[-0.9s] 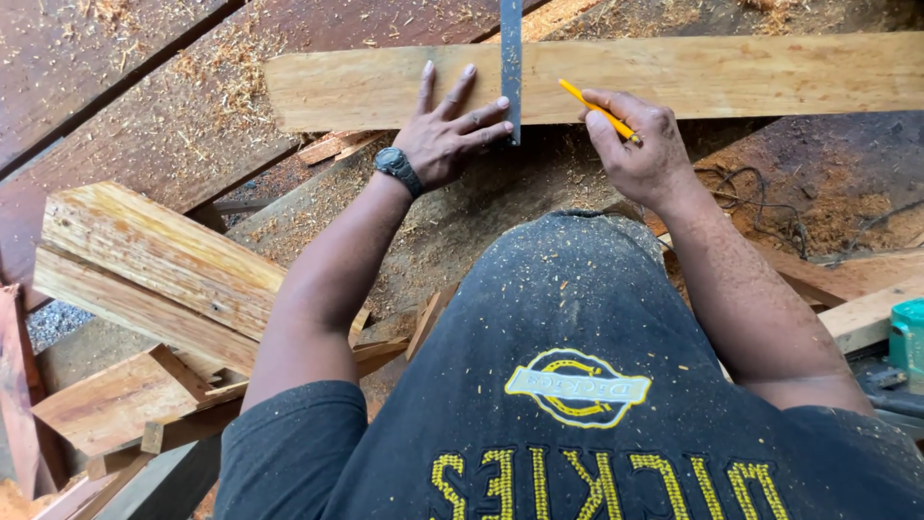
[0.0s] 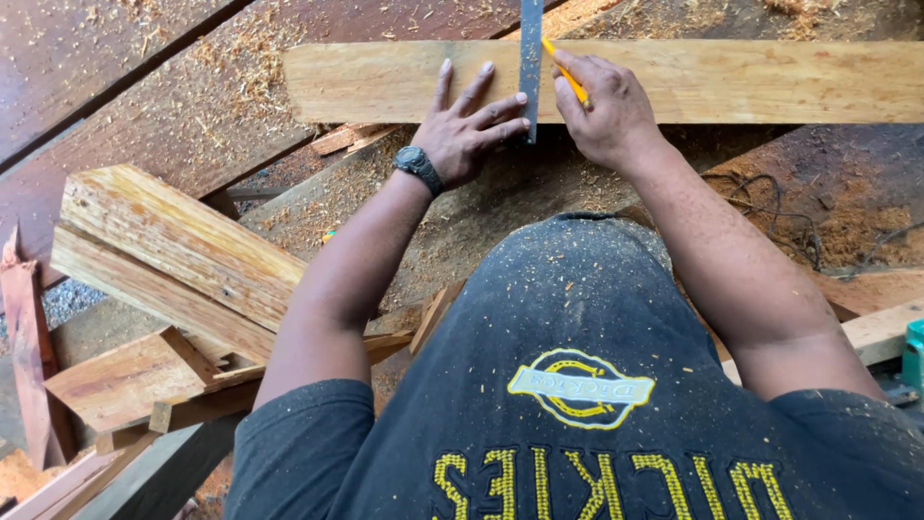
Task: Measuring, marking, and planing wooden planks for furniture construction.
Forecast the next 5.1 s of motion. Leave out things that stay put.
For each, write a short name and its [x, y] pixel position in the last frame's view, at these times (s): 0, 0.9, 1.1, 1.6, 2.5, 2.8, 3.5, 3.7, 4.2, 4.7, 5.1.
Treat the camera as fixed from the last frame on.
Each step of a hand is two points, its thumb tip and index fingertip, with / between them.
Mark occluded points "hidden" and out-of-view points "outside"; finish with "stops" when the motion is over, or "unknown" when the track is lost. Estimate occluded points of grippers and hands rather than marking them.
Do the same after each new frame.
long light wooden plank: [650, 81] [678, 81] [582, 95] [582, 95] [582, 95] [582, 95] [582, 95] [588, 85] [630, 82] [629, 87] [560, 86]
metal try square: [530, 65] [532, 50] [528, 56] [370, 185] [357, 230] [348, 224] [366, 229] stops
yellow pencil: [566, 72] [569, 191] [622, 158] [595, 186] [459, 236] stops
left hand: [480, 144]/[531, 120] [488, 148]/[532, 119] [498, 144]/[520, 124] [423, 256]/[428, 235] [458, 244]/[442, 224] [429, 236]/[411, 219] [552, 179]/[536, 140] [554, 202]/[534, 171] [579, 91]/[627, 28] [499, 117]/[519, 36] [477, 157]/[438, 122]
right hand: [559, 82]/[551, 57] [561, 198]/[547, 187] [615, 174]/[594, 160] [584, 188]/[587, 181] [473, 223]/[462, 203] [512, 211]/[503, 195] [750, 109]/[775, 77] [792, 109]/[824, 70] [903, 131]/outside [824, 131]/[848, 32] [761, 122]/[785, 20]

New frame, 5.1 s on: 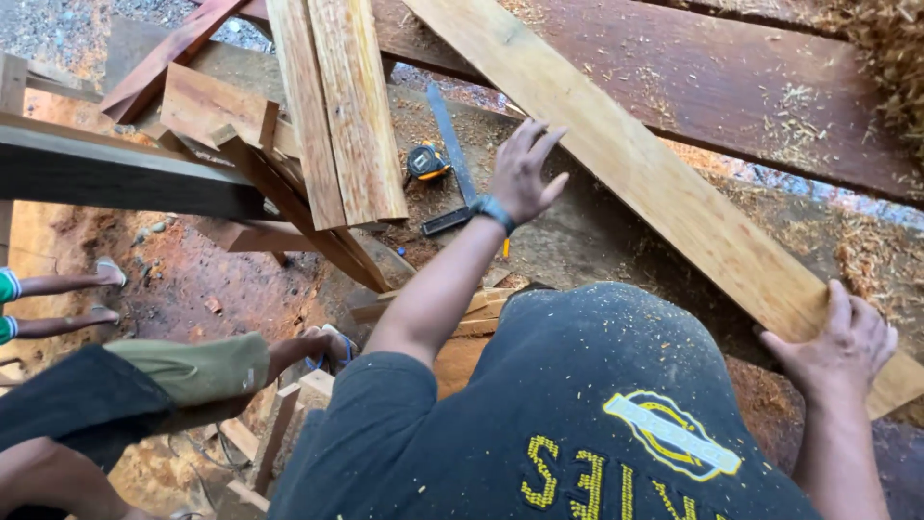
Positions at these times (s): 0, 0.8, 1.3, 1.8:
long light wooden plank: [657, 188] [640, 177] stops
left hand: [566, 176]/[565, 128] [458, 192]/[441, 159] [450, 178]/[419, 149] [433, 174]/[406, 148]
right hand: [763, 337]/[835, 283] [757, 290]/[782, 272] [751, 294]/[773, 280] [749, 292]/[769, 279]

